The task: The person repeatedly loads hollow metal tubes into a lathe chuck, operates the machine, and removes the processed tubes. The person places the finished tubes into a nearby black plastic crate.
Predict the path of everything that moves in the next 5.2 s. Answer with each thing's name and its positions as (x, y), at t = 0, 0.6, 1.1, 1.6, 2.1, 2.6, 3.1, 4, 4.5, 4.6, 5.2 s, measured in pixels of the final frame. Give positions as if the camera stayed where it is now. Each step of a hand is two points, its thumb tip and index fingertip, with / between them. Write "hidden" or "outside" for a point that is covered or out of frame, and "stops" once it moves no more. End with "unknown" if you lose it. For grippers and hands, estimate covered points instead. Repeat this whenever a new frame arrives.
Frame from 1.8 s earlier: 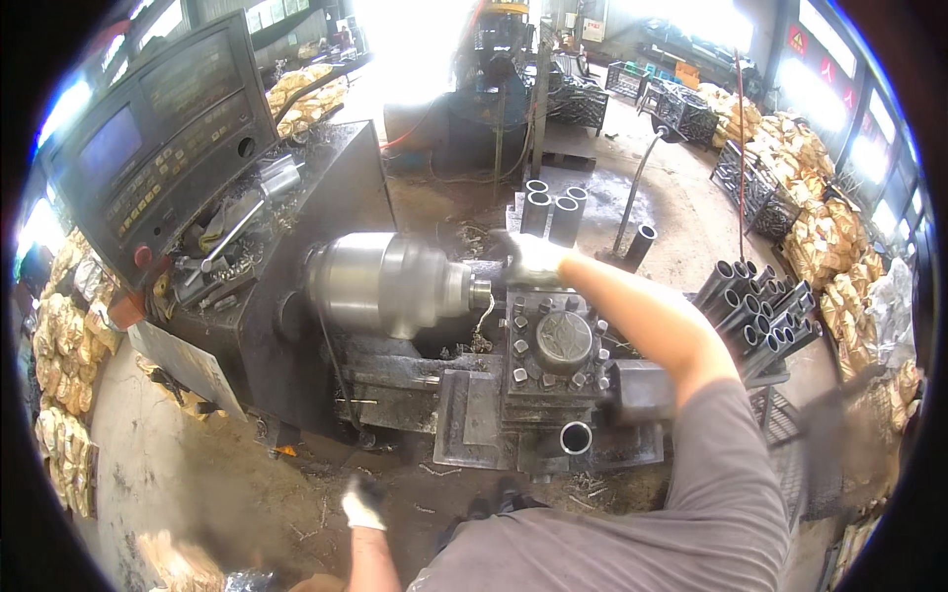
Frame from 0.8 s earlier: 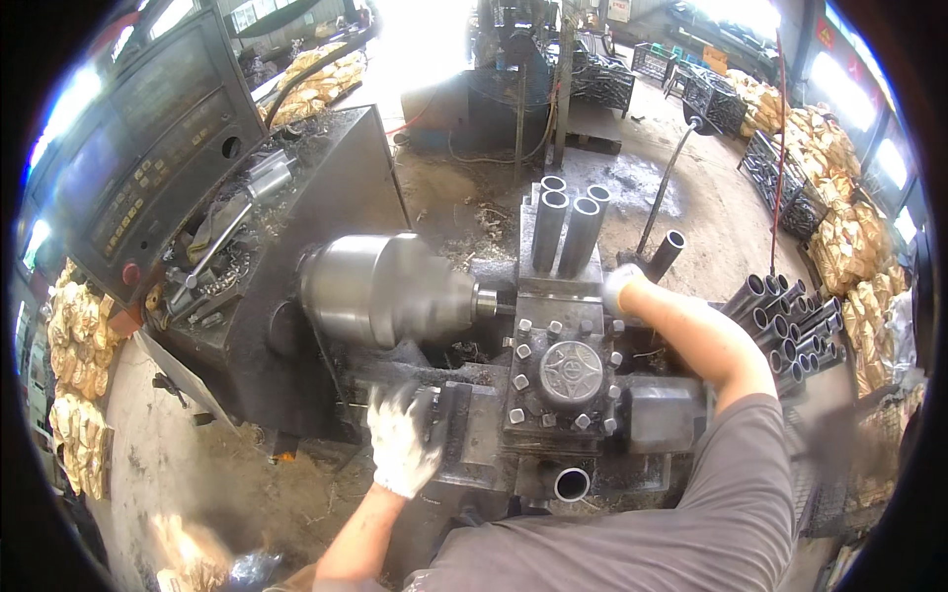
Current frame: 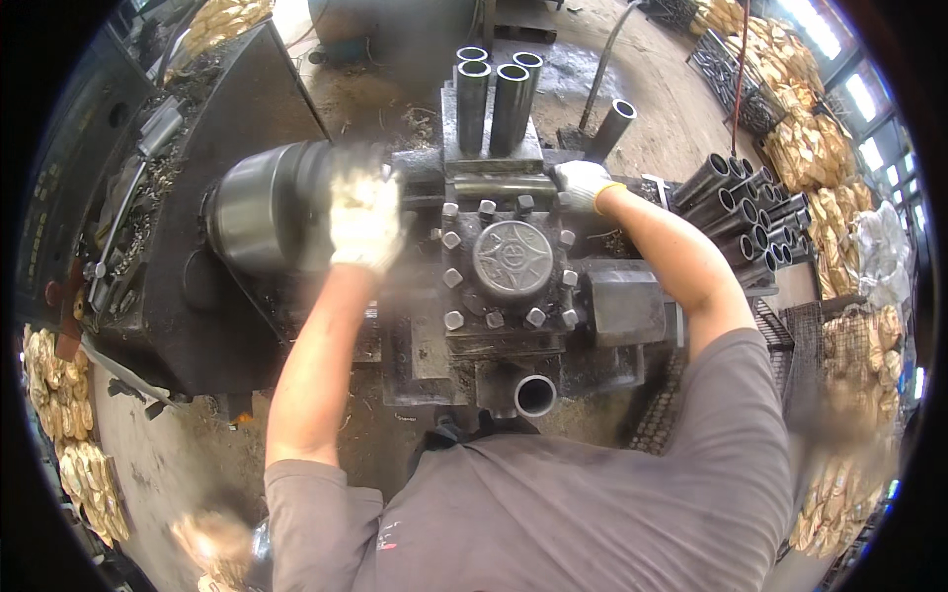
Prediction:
hollow metal tube: (507, 188) (498, 187) (498, 187) (498, 187) (498, 187) (498, 187) (498, 187) (700, 272) (518, 411) (505, 430) outside
hollow metal tube: (532, 397) (526, 393) (524, 156) (442, 191) (443, 192) (432, 198) (390, 196) (390, 196) (390, 196) (390, 196) hidden
left hand: (402, 216)/(394, 167) (409, 282)/(409, 261) (425, 286)/(399, 243) (338, 321)/(322, 304) (235, 442)/(255, 439) (226, 439)/(244, 439) (233, 436)/(243, 440) (80, 239)/(59, 238) (384, 485)/(379, 486) (415, 525)/(407, 522) outside/(465, 590)
right hand: (553, 198)/(558, 187) (509, 411)/(515, 364) (586, 189)/(587, 137) (493, 208)/(503, 189) (488, 217)/(491, 197) (463, 217)/(462, 193) (416, 193)/(401, 160) (682, 288)/(708, 246) (502, 435)/(504, 401) (493, 450)/(492, 416) outside

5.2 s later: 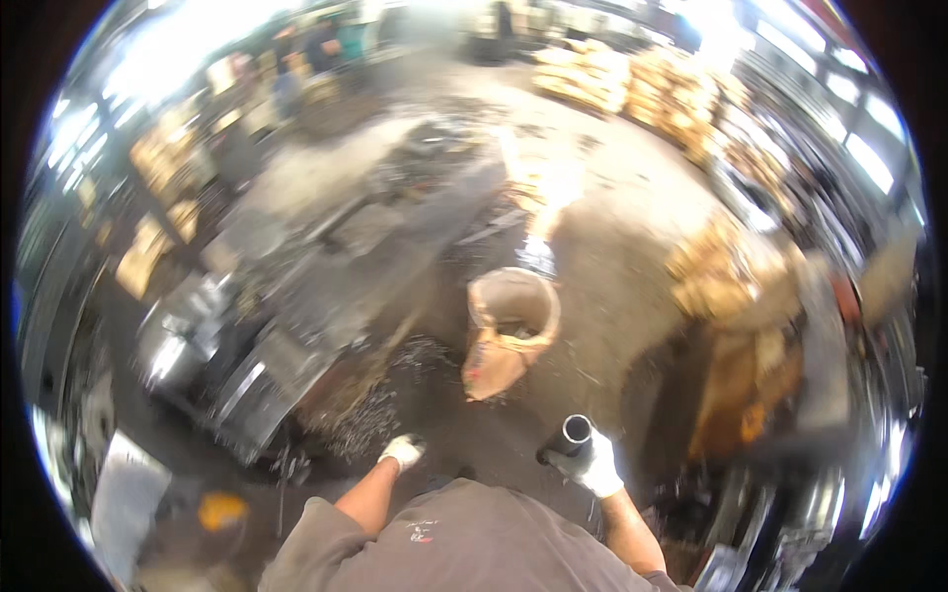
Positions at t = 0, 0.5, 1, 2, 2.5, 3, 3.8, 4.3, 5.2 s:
hollow metal tube: (566, 441) (333, 301) (308, 285) (308, 285) (308, 285) (308, 285) (302, 294) (238, 253) (224, 293)
hollow metal tube: hidden (219, 282) (219, 282) (219, 282) (243, 275) (238, 205) (253, 239) (250, 235) (245, 228)
left hand: (424, 446)/(419, 442) (286, 555)/(290, 561) (245, 552)/(249, 547) (189, 340)/(165, 319) (248, 304)/(226, 280) (243, 306)/(225, 286) (224, 297)/(204, 274) (249, 493)/(256, 484) (248, 546)/(251, 555)
right hand: (547, 458)/(562, 436) (351, 328)/(349, 305) (356, 287)/(342, 274) (274, 231)/(278, 228) (269, 279)/(271, 283) (268, 225)/(264, 214) (322, 306)/(306, 288) (266, 233)/(265, 231) (244, 239)/(229, 231)

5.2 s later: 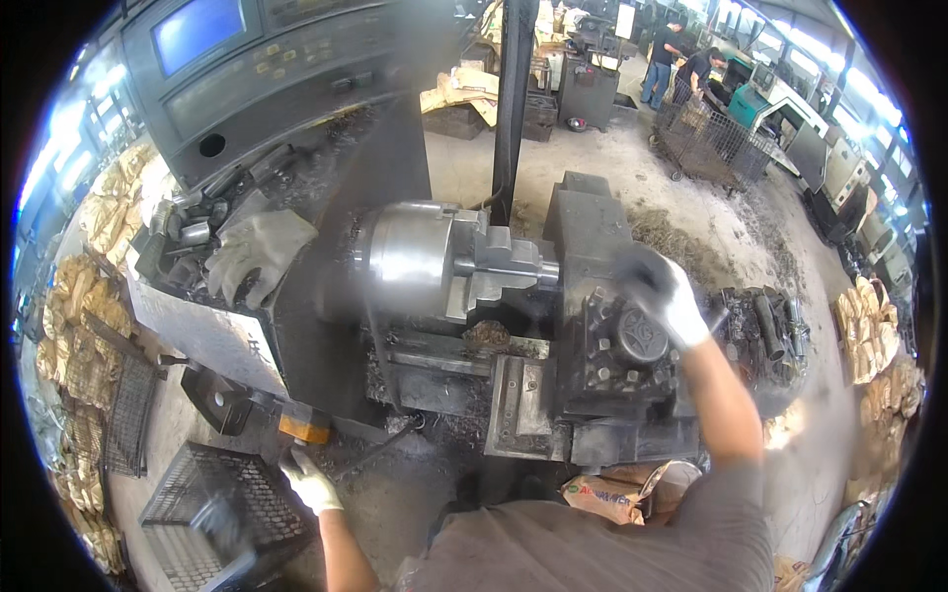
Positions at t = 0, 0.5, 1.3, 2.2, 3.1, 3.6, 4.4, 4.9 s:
hollow metal tube: (637, 281) (665, 438) (410, 527) hidden hidden hidden hidden hidden
left hand: (294, 448)/(287, 446) (358, 135)/(327, 86) outside outside outside outside outside outside
right hand: (622, 284)/(615, 254) (653, 436)/(648, 420) (404, 536)/(396, 531) (325, 522)/(332, 524) outside unknown

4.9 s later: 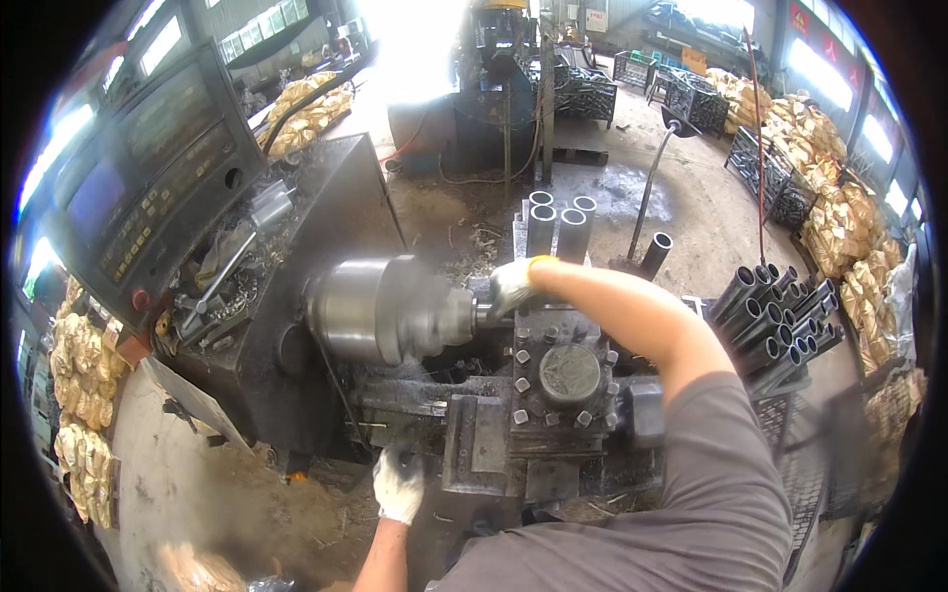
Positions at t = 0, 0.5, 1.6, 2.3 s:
hollow metal tube: (486, 303) (566, 324) (580, 323) hidden
hollow metal tube: (570, 237) (570, 237) (527, 267) (521, 320)
left hand: (416, 458)/(407, 446) (416, 475)/(405, 458) (470, 339)/(466, 319) (276, 486)/(293, 490)
right hand: (497, 324)/(512, 315) (610, 347)/(612, 332) (556, 296)/(563, 271) (550, 339)/(553, 320)

